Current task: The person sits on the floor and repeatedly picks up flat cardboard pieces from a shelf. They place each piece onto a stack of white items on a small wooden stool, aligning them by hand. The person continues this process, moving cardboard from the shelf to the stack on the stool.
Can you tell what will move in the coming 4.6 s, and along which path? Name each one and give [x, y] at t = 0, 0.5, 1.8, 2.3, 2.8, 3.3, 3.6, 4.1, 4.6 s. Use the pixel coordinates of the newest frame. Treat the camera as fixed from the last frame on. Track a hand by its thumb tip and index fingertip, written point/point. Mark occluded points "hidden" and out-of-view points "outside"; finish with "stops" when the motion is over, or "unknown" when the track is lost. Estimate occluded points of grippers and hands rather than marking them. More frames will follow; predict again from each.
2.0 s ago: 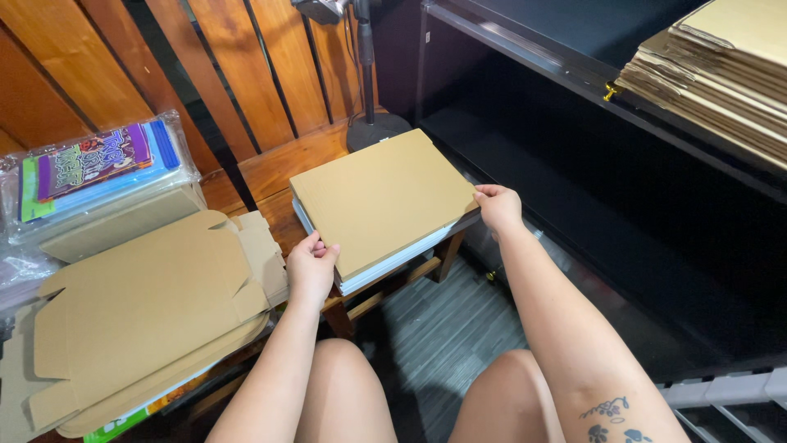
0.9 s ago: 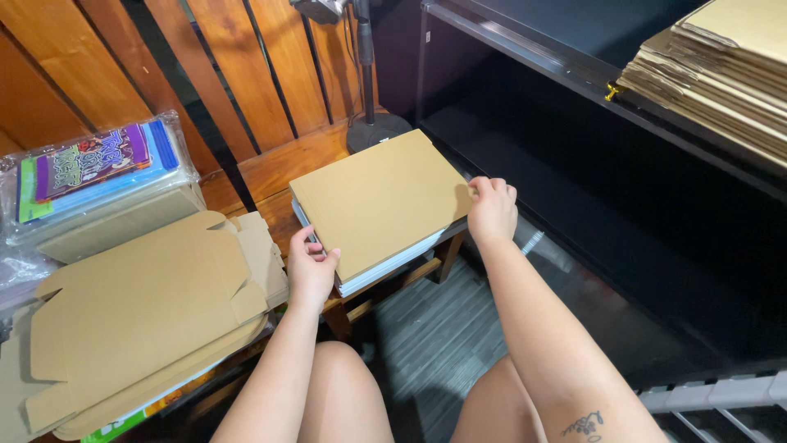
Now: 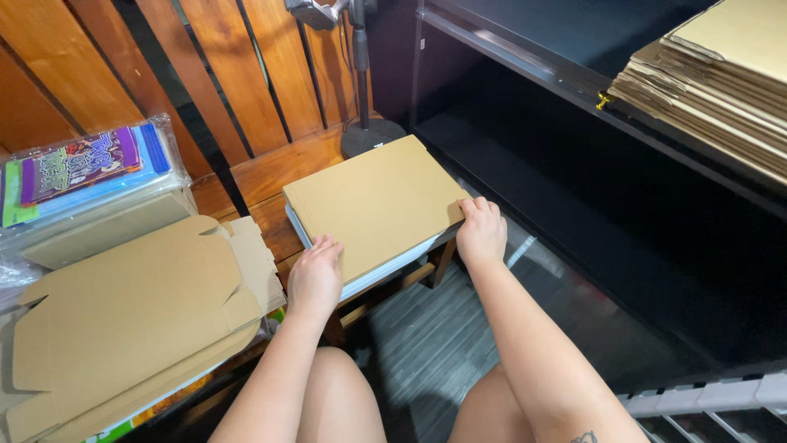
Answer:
flat brown cardboard sheet: [376, 207] [378, 207] [440, 213] stops
flat brown cardboard sheet: [745, 33] [745, 33] [745, 33] [745, 33] outside outside outside outside [759, 63]
left hand: [337, 254]/[343, 245] [337, 256]/[345, 246] [421, 197]/[423, 188] [609, 67]/[608, 51] [680, 75]/[667, 30] [680, 75]/[675, 31] [656, 77]/[655, 34] [624, 44]/[582, 26] [663, 70]/[593, 43]
right hand: [470, 214]/[460, 206] [472, 216]/[460, 206] [594, 207]/[589, 199] outside outside outside outside outside [679, 139]/[678, 131]

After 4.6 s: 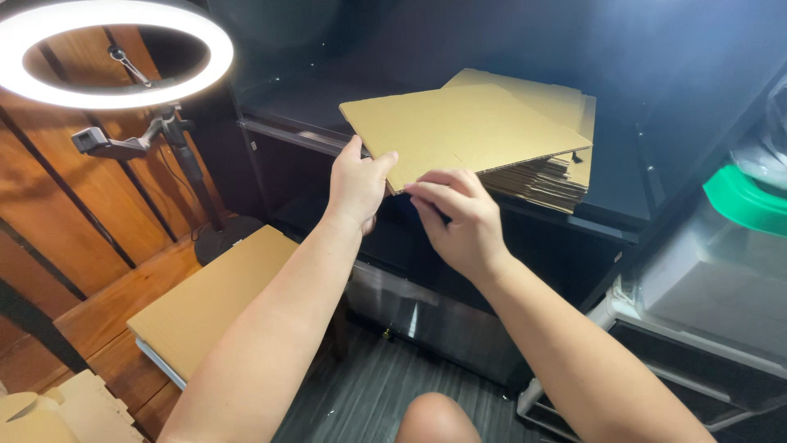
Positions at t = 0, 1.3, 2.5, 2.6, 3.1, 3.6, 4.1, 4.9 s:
flat brown cardboard sheet: [455, 132] [350, 167] [226, 289] [229, 294] [231, 301] [231, 303] stops
left hand: [398, 148]/[358, 135] [261, 201]/[233, 181] [183, 352]/[144, 344] [188, 356]/[150, 348] [197, 366]/[162, 358] [197, 367]/[164, 359] [189, 368]/[157, 356] [247, 352]/[235, 332]
right hand: [413, 193]/[408, 189] [491, 171]/[492, 162] [341, 253]/[338, 247] [337, 256]/[335, 250] [336, 263]/[333, 256] [338, 265]/[335, 260] [337, 265]/[341, 255] [305, 307]/[308, 293]

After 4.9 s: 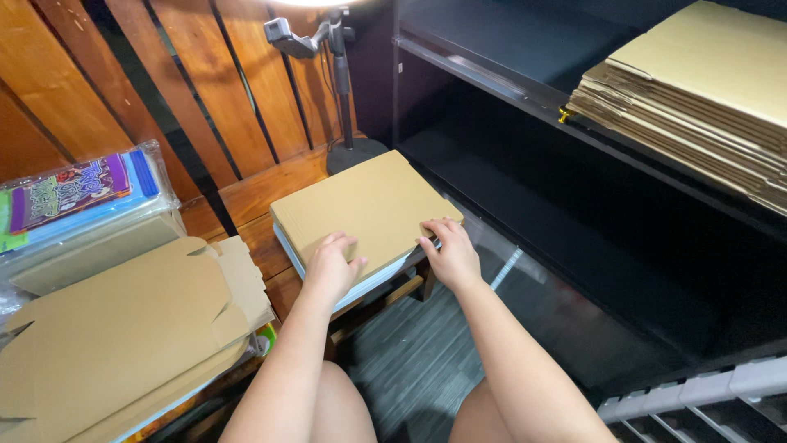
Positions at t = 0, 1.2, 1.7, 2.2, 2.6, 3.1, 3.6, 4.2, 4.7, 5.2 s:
flat brown cardboard sheet: [365, 217] [366, 227] [368, 227] [415, 230] stops
flat brown cardboard sheet: [713, 59] [713, 59] [713, 59] [713, 59] [713, 59] [713, 59] [742, 62] [734, 70] [704, 90] [701, 96]
left hand: [361, 261]/[354, 241] [362, 264]/[349, 238] [363, 266]/[349, 239] [365, 258]/[357, 237] [442, 185]/[444, 181] [616, 90]/[618, 52] [642, 92]/[632, 54] [638, 93]/[630, 58] [610, 105]/[602, 71] [596, 101]/[538, 63]
right hand: [419, 238]/[424, 226] [418, 242]/[425, 230] [418, 242]/[425, 231] [442, 240]/[446, 235] [650, 192]/[650, 195] outside outside outside outside outside

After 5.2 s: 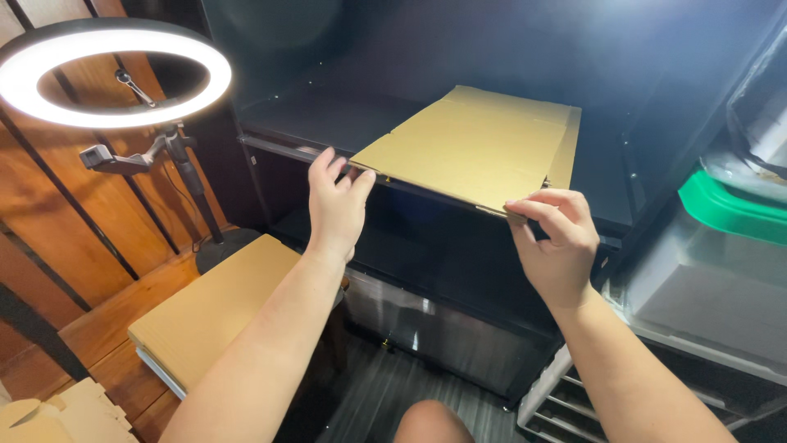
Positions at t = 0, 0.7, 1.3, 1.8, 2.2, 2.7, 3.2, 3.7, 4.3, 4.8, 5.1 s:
flat brown cardboard sheet: [465, 150] [438, 161] [427, 176] [366, 186] [274, 214] [216, 251] [222, 279] [234, 301] [237, 314] [230, 314] [229, 316]
left hand: [373, 173]/[330, 151] [392, 180]/[335, 170] [333, 189]/[303, 172] [267, 213]/[242, 195] [162, 260]/[132, 239] [112, 320]/[85, 302] [153, 349]/[121, 338] [179, 362]/[150, 357] [187, 372]/[159, 366] [185, 362]/[166, 343] [237, 356]/[226, 339]
right hand: [510, 205]/[510, 203] [488, 203]/[487, 200] [552, 182]/[549, 178] [497, 183]/[496, 176] [407, 196]/[409, 186] [343, 223]/[346, 214] [331, 248]/[334, 242] [327, 268]/[330, 263] [327, 278]/[331, 275] [318, 277]/[322, 263] [293, 301]/[295, 293]

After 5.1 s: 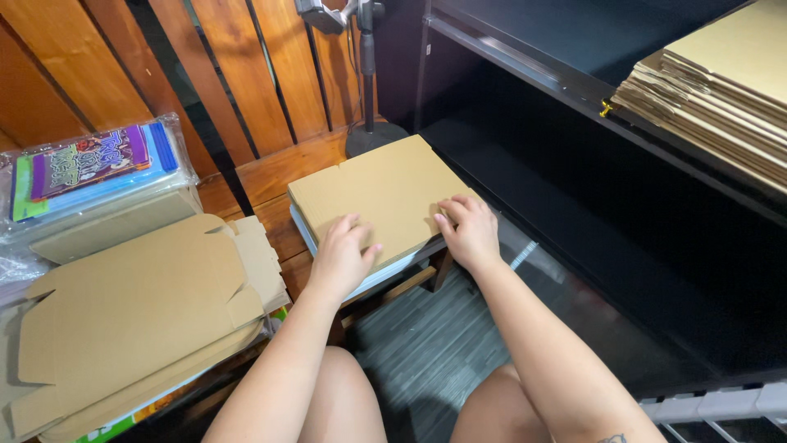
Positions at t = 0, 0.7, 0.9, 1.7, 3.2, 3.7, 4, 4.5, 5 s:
flat brown cardboard sheet: [740, 47] [740, 47] [740, 47] [740, 47] outside outside outside outside outside
left hand: [376, 247]/[369, 227] [363, 235]/[366, 238] [362, 234]/[367, 236] [371, 242]/[367, 241] [709, 96]/[705, 47] [709, 97]/[713, 54] [707, 101]/[716, 58] [710, 93]/[714, 59] [666, 102]/[661, 76]
right hand: [437, 214]/[440, 206] [435, 219]/[438, 216] [436, 219]/[439, 216] [441, 226]/[441, 218] outside outside outside outside outside

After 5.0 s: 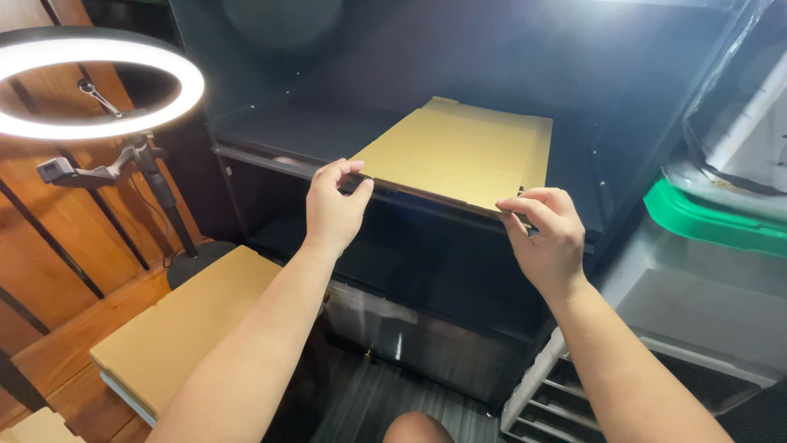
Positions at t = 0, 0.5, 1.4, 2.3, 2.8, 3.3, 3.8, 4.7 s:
flat brown cardboard sheet: [449, 155] [431, 161] [385, 181] [268, 240] [198, 290] [209, 314] [216, 320] [215, 324]
left hand: [367, 183]/[360, 167] [382, 187]/[340, 185] [312, 212]/[292, 183] [170, 308]/[147, 269] [114, 375]/[62, 361] [147, 385]/[106, 379] [155, 388]/[117, 383] [150, 388]/[99, 379]
right hand: [506, 207]/[502, 202] [453, 223]/[449, 221] [508, 190]/[520, 183] [388, 222]/[395, 206] [309, 252]/[315, 241] [305, 275]/[308, 267] [306, 281]/[311, 275] [307, 283]/[314, 270]

